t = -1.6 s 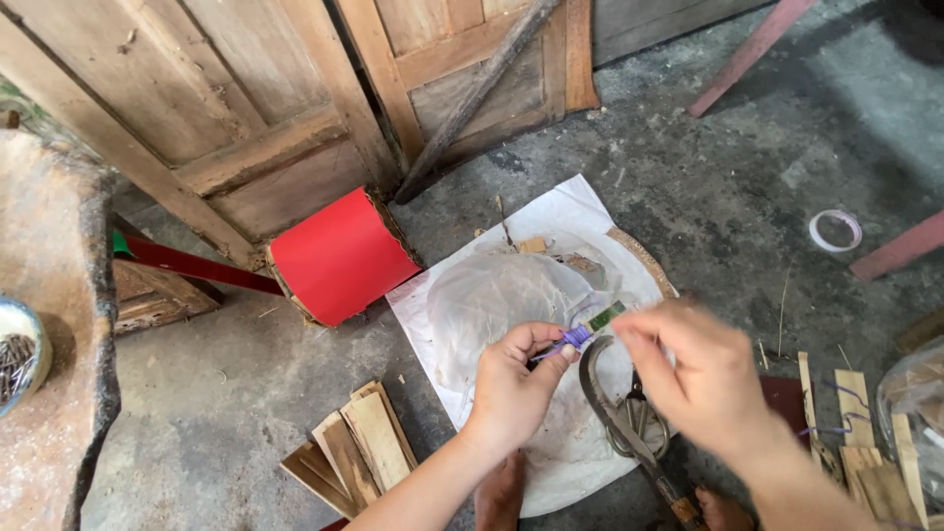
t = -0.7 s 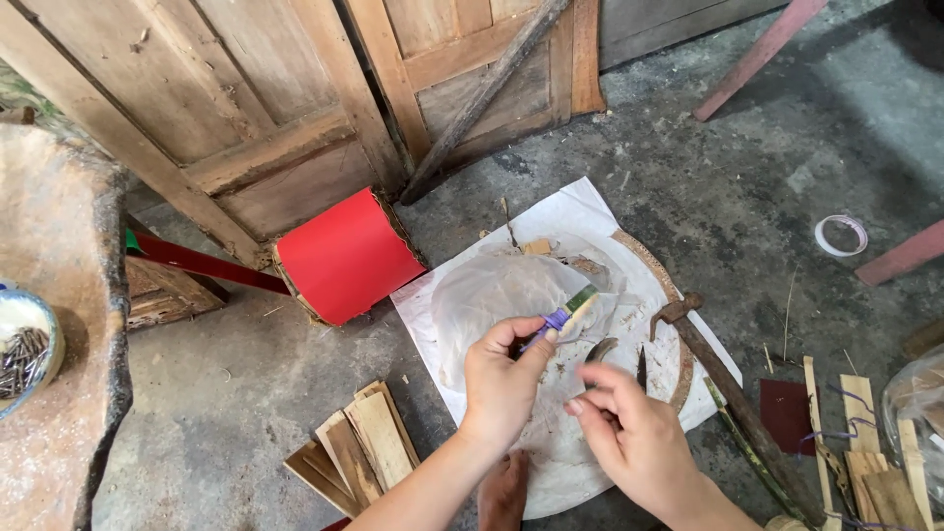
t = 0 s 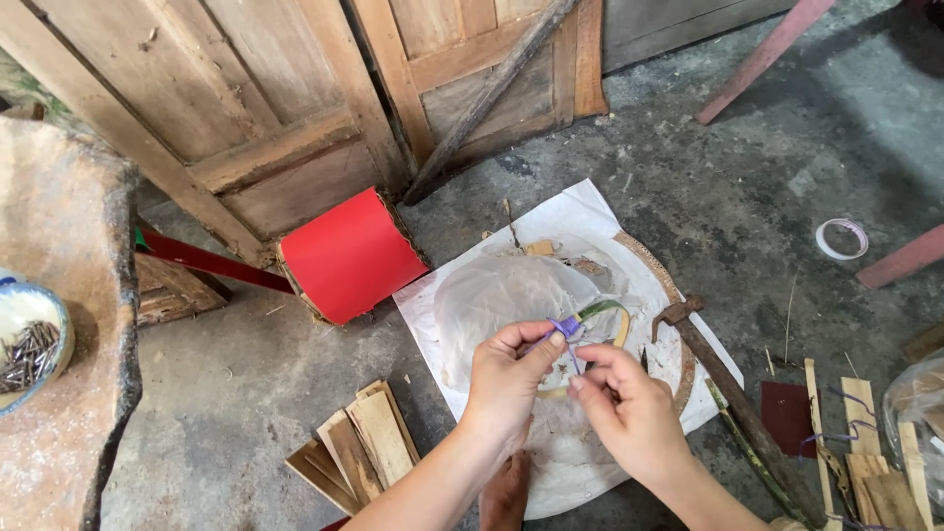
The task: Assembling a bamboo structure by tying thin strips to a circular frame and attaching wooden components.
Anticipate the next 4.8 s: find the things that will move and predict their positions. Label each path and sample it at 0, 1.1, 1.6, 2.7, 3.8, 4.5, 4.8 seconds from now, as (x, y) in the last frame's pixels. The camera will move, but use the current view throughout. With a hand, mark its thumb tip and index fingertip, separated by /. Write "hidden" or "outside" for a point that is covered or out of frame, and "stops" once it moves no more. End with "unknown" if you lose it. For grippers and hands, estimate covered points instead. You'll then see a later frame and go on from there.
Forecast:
green bamboo ring: (578, 345) (538, 341) (516, 332) (536, 413) (530, 357) (538, 390) (532, 393)
purple string: (568, 329) (527, 322) (512, 337) (544, 371) (532, 351) (537, 367) (535, 365)
left hand: (563, 338)/(557, 329) (525, 342)/(524, 336) (515, 361)/(514, 355) (542, 375)/(538, 381) (528, 367)/(531, 362) (525, 371)/(530, 372) (532, 377)/(532, 370)
right hand: (581, 384)/(574, 367) (539, 342)/(541, 334) (526, 364)/(518, 352) (558, 370)/(550, 384) (554, 371)/(545, 361) (543, 390)/(554, 392) (541, 395)/(548, 395)

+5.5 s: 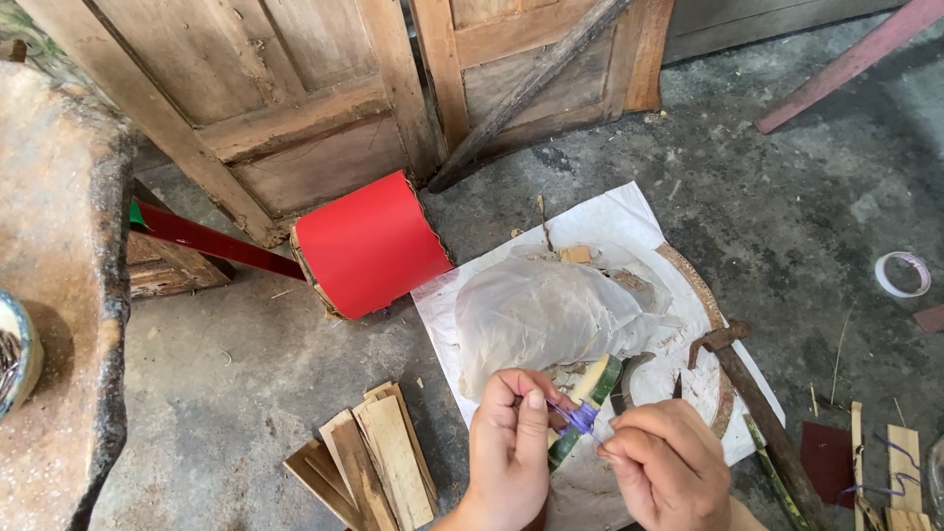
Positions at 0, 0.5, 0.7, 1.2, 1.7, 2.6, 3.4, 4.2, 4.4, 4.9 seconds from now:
green bamboo ring: (583, 410) (568, 413) (566, 410) (578, 428) (579, 413) (584, 392) (601, 410) (611, 445) (606, 448) (603, 442)
purple string: (581, 417) (572, 412) (572, 411) (564, 418) (577, 421) (587, 403) (588, 421) (594, 434) stops
left hand: (536, 390)/(546, 399) (534, 387)/(537, 397) (535, 389)/(541, 399) (534, 379)/(534, 388) (556, 423)/(562, 422) (573, 423)/(582, 398) (582, 434)/(582, 427) (585, 445)/(584, 452) (589, 443)/(585, 452) (590, 440)/(593, 441)
right hand: (614, 452)/(612, 446) (598, 431)/(596, 423) (595, 433)/(588, 427) (608, 446)/(586, 444) (601, 438)/(613, 455) (609, 424)/(615, 405) (602, 443)/(607, 419) (612, 438)/(606, 428) (610, 442)/(596, 427) (615, 441)/(602, 435)

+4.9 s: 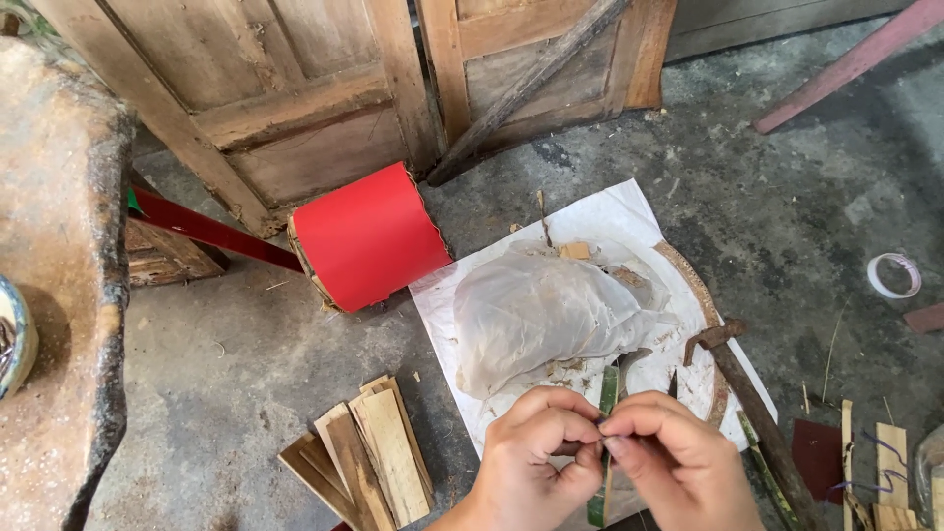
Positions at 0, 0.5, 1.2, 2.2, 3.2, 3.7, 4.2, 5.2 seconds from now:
green bamboo ring: (606, 442) (605, 446) (615, 448) (616, 463) (581, 402) (598, 439) (592, 436) (597, 424)
purple string: (602, 428) (606, 424) (602, 435) (598, 440) (589, 413) (605, 437) (590, 428) (643, 408)
left hand: (594, 440)/(597, 441) (597, 428)/(599, 431) (613, 461)/(594, 462) (596, 442)/(596, 439) (593, 438)/(601, 430) (599, 434)/(603, 419) (577, 423)/(579, 423) (532, 404)/(536, 400)
right hand: (618, 441)/(605, 436) (615, 441)/(612, 422) (619, 439)/(614, 437) (620, 454)/(599, 437) (614, 425)/(619, 430) (614, 440)/(624, 448) (605, 443)/(611, 446) (667, 399)/(667, 406)

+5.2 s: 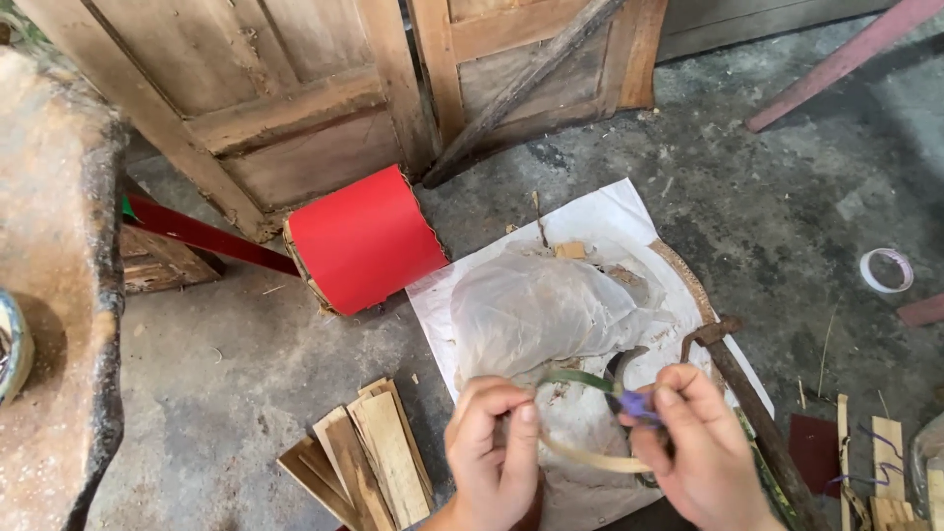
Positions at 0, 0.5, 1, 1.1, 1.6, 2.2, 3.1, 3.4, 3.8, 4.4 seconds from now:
green bamboo ring: (590, 422) (611, 443) (631, 467) (632, 465) (630, 467) (630, 432) (616, 435) (596, 440) (599, 396) (600, 412)
purple string: (634, 404) (648, 409) hidden hidden hidden hidden hidden hidden (670, 380) hidden
left hand: (525, 403)/(528, 398) (555, 408)/(572, 425) (610, 456)/(567, 480) (616, 461)/(575, 482) (625, 466)/(583, 487) (554, 426)/(586, 470) (536, 403)/(543, 448) (528, 384)/(522, 450) (494, 376)/(550, 384) (520, 389)/(537, 422)
right hand: (659, 395)/(660, 402) (635, 419)/(610, 393) (612, 431)/(679, 460) (616, 439)/(684, 463) (624, 449)/(689, 464) (643, 372)/(677, 422) (629, 387)/(672, 426) (607, 392)/(648, 430) (673, 331)/(656, 389) (678, 357)/(668, 399)

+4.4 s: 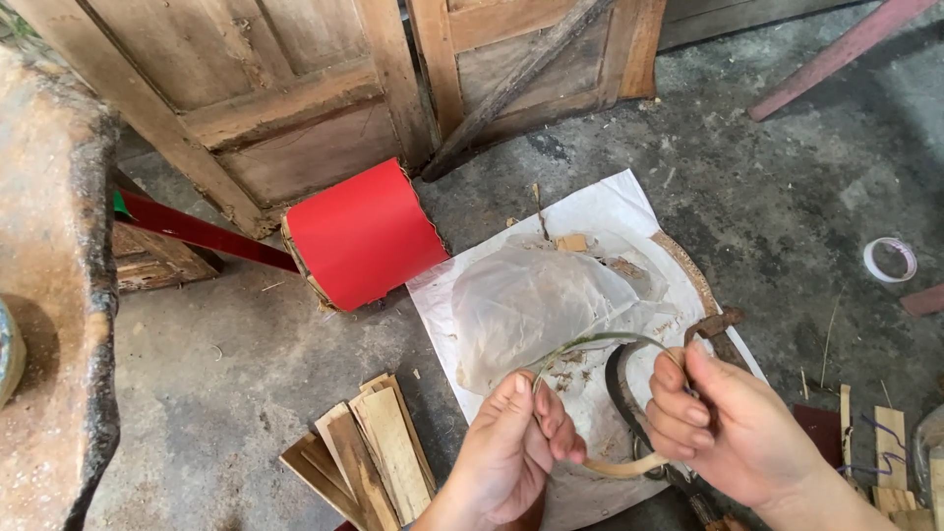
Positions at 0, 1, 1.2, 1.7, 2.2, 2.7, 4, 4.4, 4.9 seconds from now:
green bamboo ring: (605, 403) (616, 420) (615, 415) (620, 428) (609, 407) (610, 411) (586, 416) (588, 425) (588, 429)
purple string: hidden hidden (688, 425) (678, 420) (669, 415) (637, 364) (658, 427) (676, 420) (697, 412)
left hand: (524, 380)/(541, 412) (536, 385)/(568, 416) (535, 383)/(554, 421) (536, 388)/(553, 429) (541, 398)/(557, 395) (597, 448)/(609, 457) (500, 382)/(523, 395) (526, 380)/(516, 427) (539, 377)/(525, 418)
right hand: (684, 347)/(674, 390) (682, 367)/(674, 416) (682, 364)/(645, 387) (666, 374)/(678, 420) (668, 382)/(636, 369) (649, 391)/(631, 383) (674, 369)/(634, 422) (647, 395)/(664, 449) (641, 395)/(668, 454)

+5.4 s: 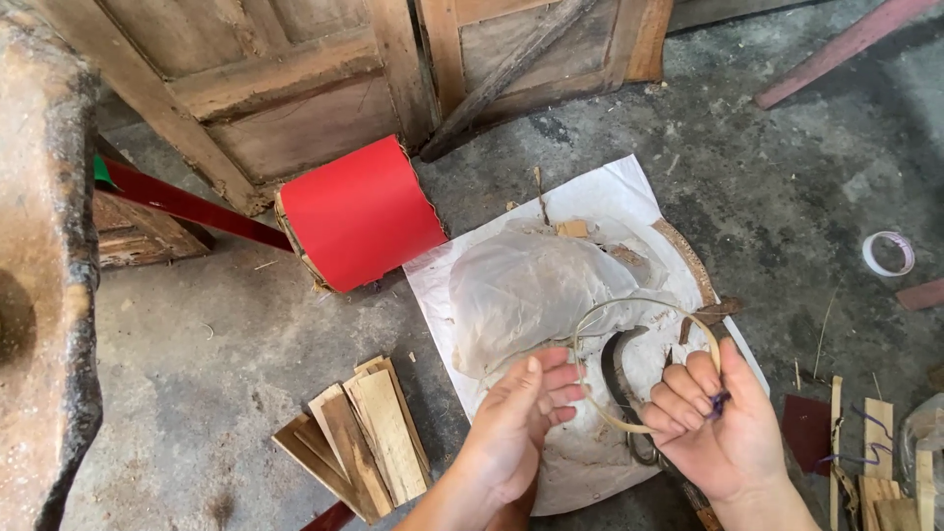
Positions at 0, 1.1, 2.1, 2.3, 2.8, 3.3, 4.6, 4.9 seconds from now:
green bamboo ring: (646, 364) (622, 411) (594, 376) (597, 385) (508, 316) (548, 347) (547, 259) (547, 259)
purple string: (718, 401) hidden hidden hidden (525, 273) (583, 318) (577, 250) (577, 250)
small pale wooden piece: hidden hidden hidden hidden hidden hidden (410, 337) (463, 309)
curved sickle knife: (624, 401) (624, 401) (624, 401) (624, 401) (624, 401) (624, 401) (624, 401) (629, 370)
left hand: (535, 359)/(563, 358) (551, 375)/(561, 433) (517, 355)/(532, 385) (531, 353)/(522, 405) (424, 338)/(463, 357) (488, 346)/(512, 379) (431, 351)/(377, 317) (478, 342)/(431, 275)
right hand: (722, 339)/(717, 397) (684, 357)/(701, 426) (644, 339)/(628, 370) (629, 344)/(641, 390) (637, 340)/(626, 308) (591, 362)/(575, 361) (651, 461)/(685, 408) (644, 451)/(656, 437)

